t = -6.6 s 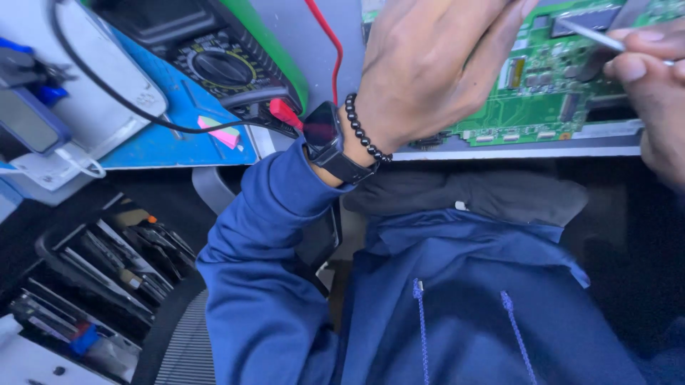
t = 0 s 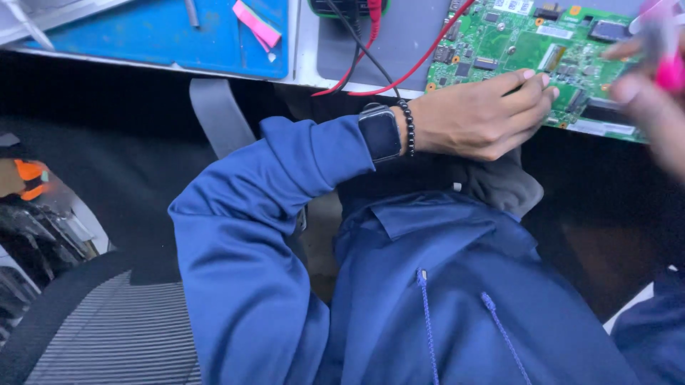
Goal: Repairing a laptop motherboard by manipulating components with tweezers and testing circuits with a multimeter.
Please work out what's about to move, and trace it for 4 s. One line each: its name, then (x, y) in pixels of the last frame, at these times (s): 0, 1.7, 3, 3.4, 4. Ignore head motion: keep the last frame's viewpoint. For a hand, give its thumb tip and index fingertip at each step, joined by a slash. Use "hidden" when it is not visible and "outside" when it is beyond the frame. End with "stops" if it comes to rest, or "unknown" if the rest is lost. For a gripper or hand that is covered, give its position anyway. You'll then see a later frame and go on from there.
green laptop motherboard: (583, 73) (588, 69) (608, 66) (598, 68) (601, 65)
pink toothbrush: (668, 66) (662, 33) (633, 72) (630, 74) (622, 69)
left hand: (531, 132)/(553, 101) (527, 127)/(543, 106) (543, 123)/(551, 101) stops
right hand: (603, 126)/(577, 90) outside (657, 95)/(636, 69) (654, 86)/(636, 67) (639, 102)/(624, 69)

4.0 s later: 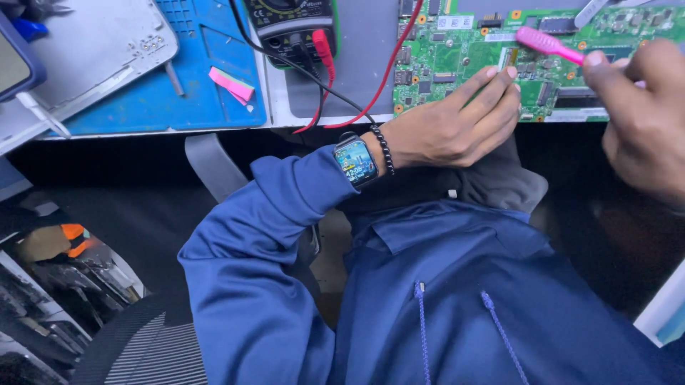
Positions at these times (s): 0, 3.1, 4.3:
right hand: (612, 90)/(591, 60) (543, 55)/(522, 22) (526, 77)/(507, 22)

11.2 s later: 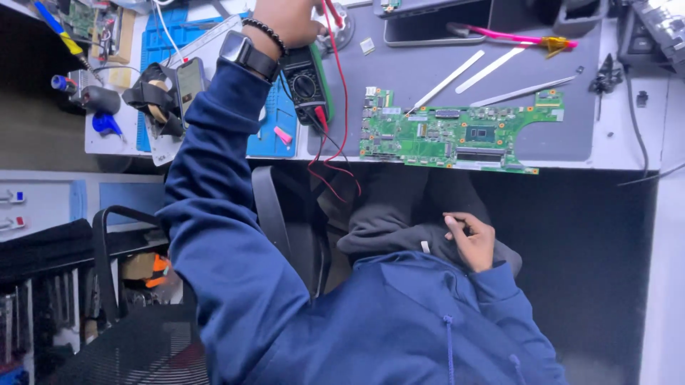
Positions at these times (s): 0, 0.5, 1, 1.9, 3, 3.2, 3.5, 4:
pointed metal tweezers: (446, 81) (446, 81) (446, 81) (446, 81) (432, 105) (432, 95) (432, 80) hidden
red multimeter probe: (332, 13) (328, 11) (308, 31) hidden (462, 103) (464, 99) (466, 94) hidden
black multimeter probe: hidden hidden (281, 65) (302, 226) (347, 147) (351, 138) (357, 137) (357, 117)
left hand: (327, 31)/(318, 15) (323, 10)/(336, 4) (313, 58)/(316, 51) (261, 265)/(310, 233) (358, 148)/(378, 138) (357, 138)/(373, 126) (370, 138)/(376, 133) (380, 119)/(382, 111)
right hand: (449, 218)/(446, 215) (445, 219)/(442, 217) (450, 220)/(448, 214) (606, 255)/(609, 263) (467, 91)/(453, 92) unknown

